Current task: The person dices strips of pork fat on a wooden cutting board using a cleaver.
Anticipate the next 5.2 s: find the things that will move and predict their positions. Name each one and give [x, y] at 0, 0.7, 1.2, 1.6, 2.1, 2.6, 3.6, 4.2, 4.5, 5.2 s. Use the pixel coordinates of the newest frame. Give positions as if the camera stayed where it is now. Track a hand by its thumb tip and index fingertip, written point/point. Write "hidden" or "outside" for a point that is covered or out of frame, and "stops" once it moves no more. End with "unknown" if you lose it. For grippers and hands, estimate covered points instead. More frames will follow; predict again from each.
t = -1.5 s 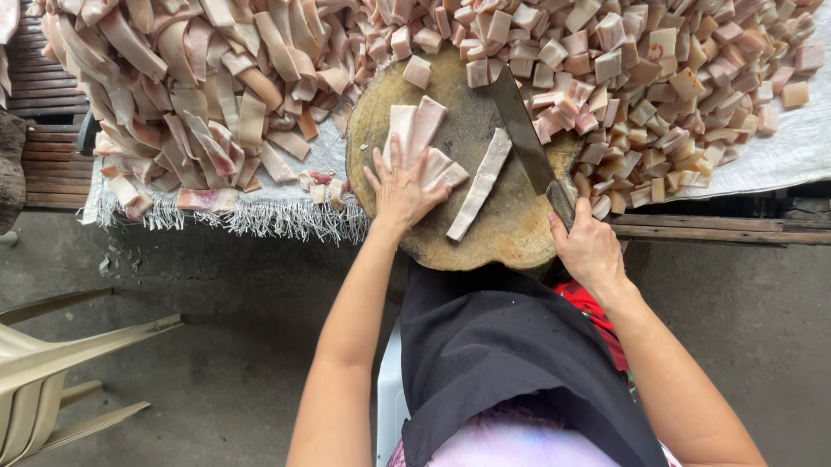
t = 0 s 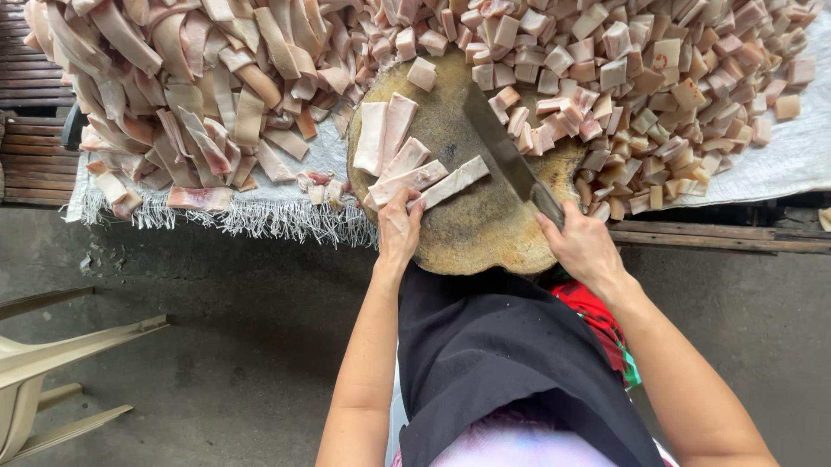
metal cleaver: [504, 149] [513, 141] [484, 151] [502, 89] [497, 137] [519, 175] [499, 148] [481, 150] [502, 133] [495, 133]
long narrow pork fat strip: [449, 184] [467, 181] [477, 179] [480, 175] [470, 178] hidden hidden hidden hidden hidden
pork fat strip: [408, 182] [408, 182] [408, 182] [408, 182] [408, 182] [414, 176] [472, 184] stops
left hand: [423, 200]/[419, 193] [447, 190]/[444, 182] [454, 190]/[451, 182] [461, 185]/[459, 177] [421, 181]/[415, 167] [407, 193]/[392, 178] [451, 188]/[443, 181] [456, 181]/[449, 177] [456, 179]/[452, 174] [452, 177]/[448, 167]
right hand: [539, 214]/[558, 209] [546, 216]/[566, 218] [517, 223]/[540, 223] [532, 210]/[550, 206] [536, 232]/[552, 235] [561, 247]/[578, 244] [529, 221]/[550, 219] [517, 224]/[536, 220] [536, 214]/[554, 218] [530, 218]/[546, 228]

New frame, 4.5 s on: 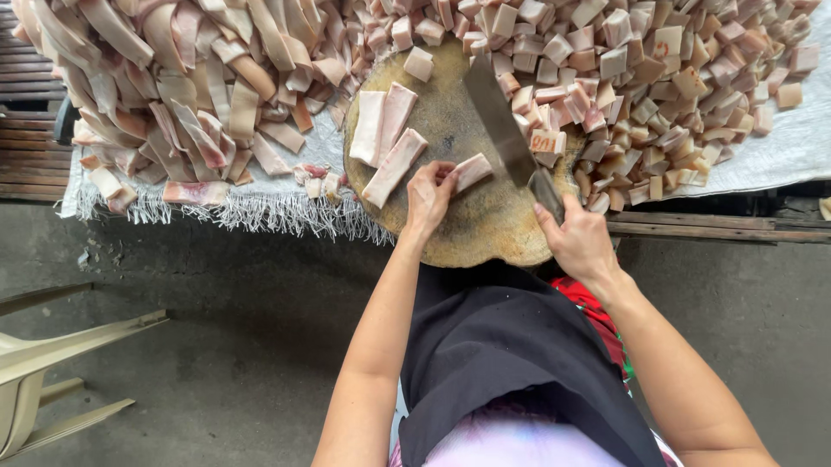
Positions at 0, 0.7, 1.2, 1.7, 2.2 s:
metal cleaver: [501, 127] [494, 127] [492, 191] [520, 146] [521, 145]
pork fat strip: [395, 167] [395, 167] [395, 175] [406, 175] [468, 205]
left hand: [454, 175]/[450, 169] [451, 172]/[446, 162] [391, 196]/[368, 182] [389, 188]/[385, 186] [434, 214]/[434, 198]
right hand: [536, 209]/[554, 214] [530, 214]/[546, 223] [544, 255]/[561, 249] [550, 222]/[571, 219] [552, 221]/[572, 216]

